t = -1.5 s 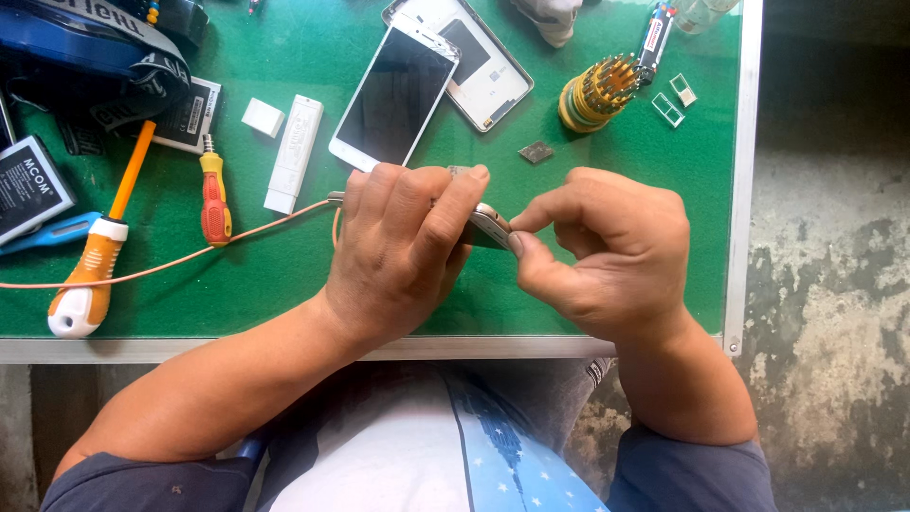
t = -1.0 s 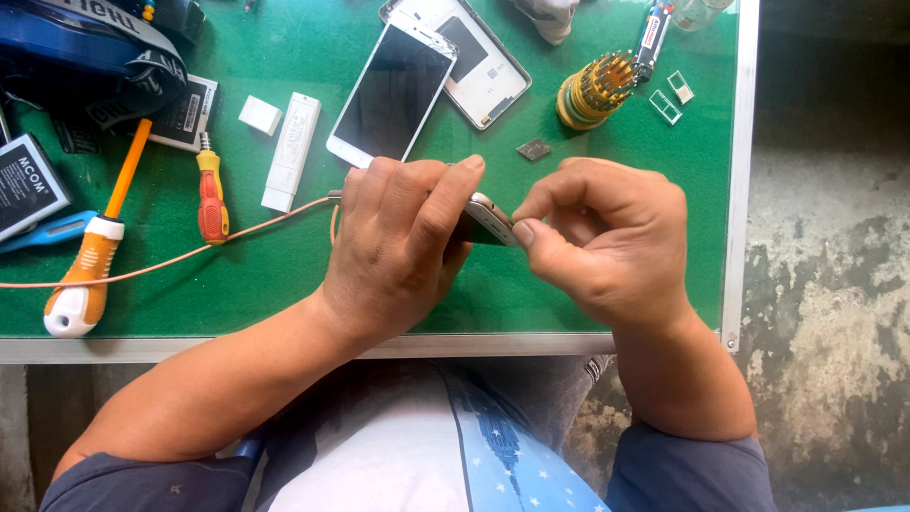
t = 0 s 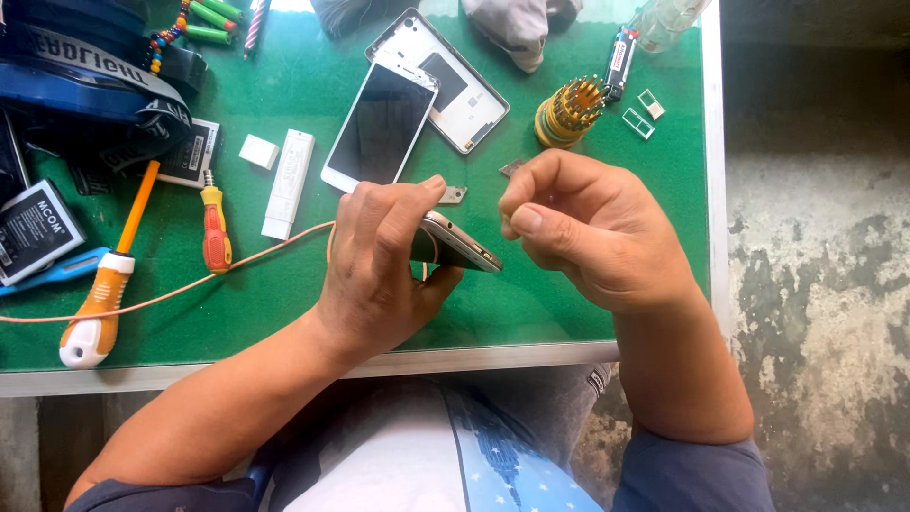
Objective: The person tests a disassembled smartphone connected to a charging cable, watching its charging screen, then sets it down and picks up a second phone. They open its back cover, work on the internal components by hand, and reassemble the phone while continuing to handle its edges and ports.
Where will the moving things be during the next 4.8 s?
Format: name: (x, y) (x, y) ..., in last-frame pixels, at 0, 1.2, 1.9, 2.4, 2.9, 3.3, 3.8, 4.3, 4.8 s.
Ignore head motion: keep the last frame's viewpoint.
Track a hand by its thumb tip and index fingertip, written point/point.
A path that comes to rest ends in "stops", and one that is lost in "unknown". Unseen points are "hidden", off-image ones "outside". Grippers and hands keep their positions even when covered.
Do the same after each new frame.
gold smartphone: (444, 240) (435, 238) (429, 237) (435, 284) (446, 265) (431, 276) (421, 264) (428, 262) (430, 264)
thin metal pin tool: hidden (613, 161) (545, 191) (504, 210) (510, 204) (499, 203) stops
left hand: (455, 257)/(436, 187) (438, 254)/(422, 181) (442, 235)/(411, 190) (464, 236)/(412, 259) (479, 232)/(430, 233) (486, 260)/(404, 237) (485, 259)/(385, 200) (486, 257)/(395, 198) (486, 255)/(399, 204)
right hand: (528, 216)/(511, 207) (615, 162)/(610, 122) (507, 219)/(532, 173) (529, 199)/(567, 170) (534, 199)/(571, 169) (523, 197)/(557, 164) (522, 203)/(556, 167) (521, 203)/(552, 170) (519, 206)/(546, 175)

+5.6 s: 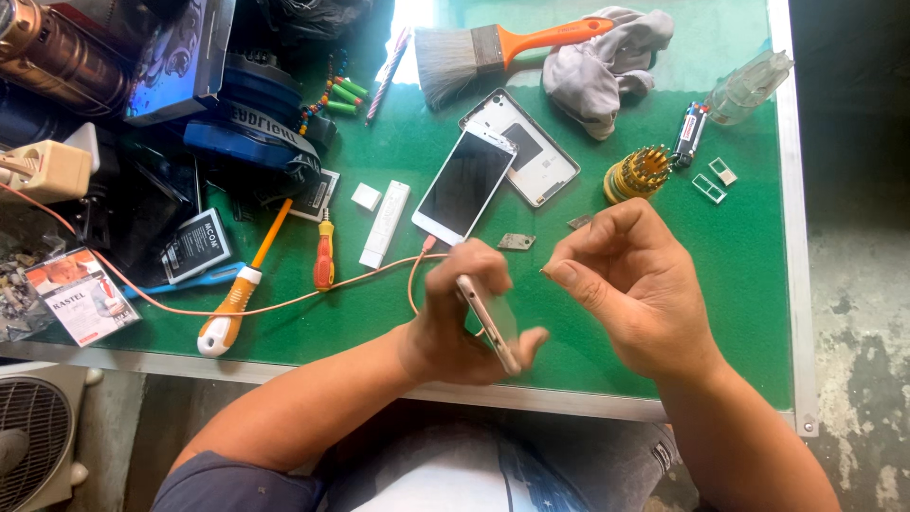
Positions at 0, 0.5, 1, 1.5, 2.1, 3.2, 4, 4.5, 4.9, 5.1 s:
gold smartphone: (488, 321) (497, 383) (499, 387) (504, 384) (505, 386) (490, 349) (494, 343) stops
thin metal pin tool: (543, 270) (510, 271) hidden hidden hidden (501, 374) (496, 363) (498, 357) (513, 343) (525, 315)
left hand: (541, 335)/(496, 262) (508, 417)/(524, 331) (508, 426)/(529, 347) (507, 425)/(533, 342) (510, 428)/(537, 341) (525, 373)/(489, 297) (533, 376)/(486, 292) (533, 378)/(489, 293) (528, 373)/(487, 292) (524, 369)/(489, 294)
right hand: (563, 267)/(587, 245) (526, 268)/(555, 243) (518, 281)/(543, 255) (518, 307)/(531, 290) (520, 319)/(531, 294) (507, 396)/(524, 389) (498, 381)/(512, 377) (503, 371)/(518, 369) (518, 353)/(535, 352) (532, 326)/(546, 328)

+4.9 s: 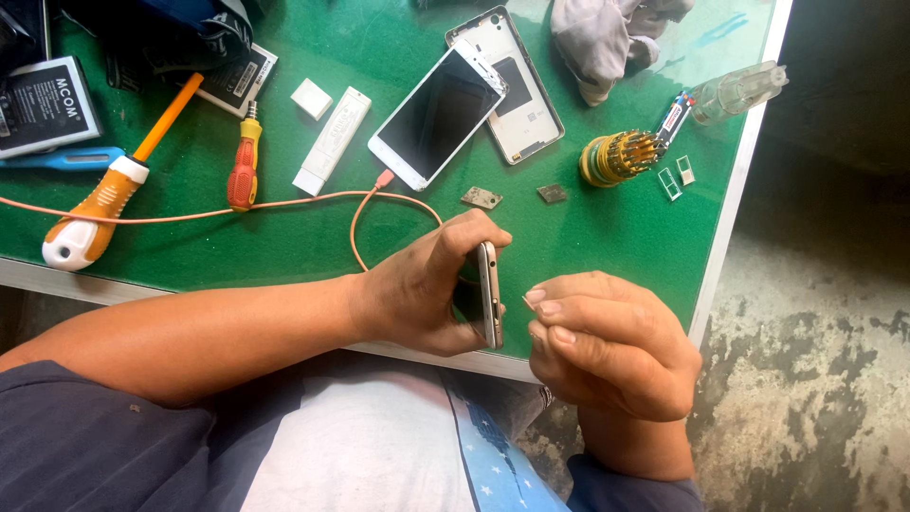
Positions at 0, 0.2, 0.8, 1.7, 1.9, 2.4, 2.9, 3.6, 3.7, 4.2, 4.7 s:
gold smartphone: (481, 293) (482, 294) (471, 309) (474, 242) (476, 258) (487, 260) (488, 257) stops
thin metal pin tool: (529, 303) (547, 276) hidden hidden (548, 284) (520, 295) (519, 289) stops
left hand: (502, 328)/(503, 241) (497, 323)/(502, 244) (466, 301)/(540, 302) (460, 279)/(540, 190) (468, 284)/(521, 213) (483, 296)/(532, 212) (479, 297)/(533, 209) stops
right hand: (529, 313)/(558, 317) (547, 288)/(573, 295) (579, 227)/(601, 239) (573, 226)/(591, 235) (563, 294)/(587, 296) (518, 306)/(548, 324) (516, 299)/(543, 315) stops

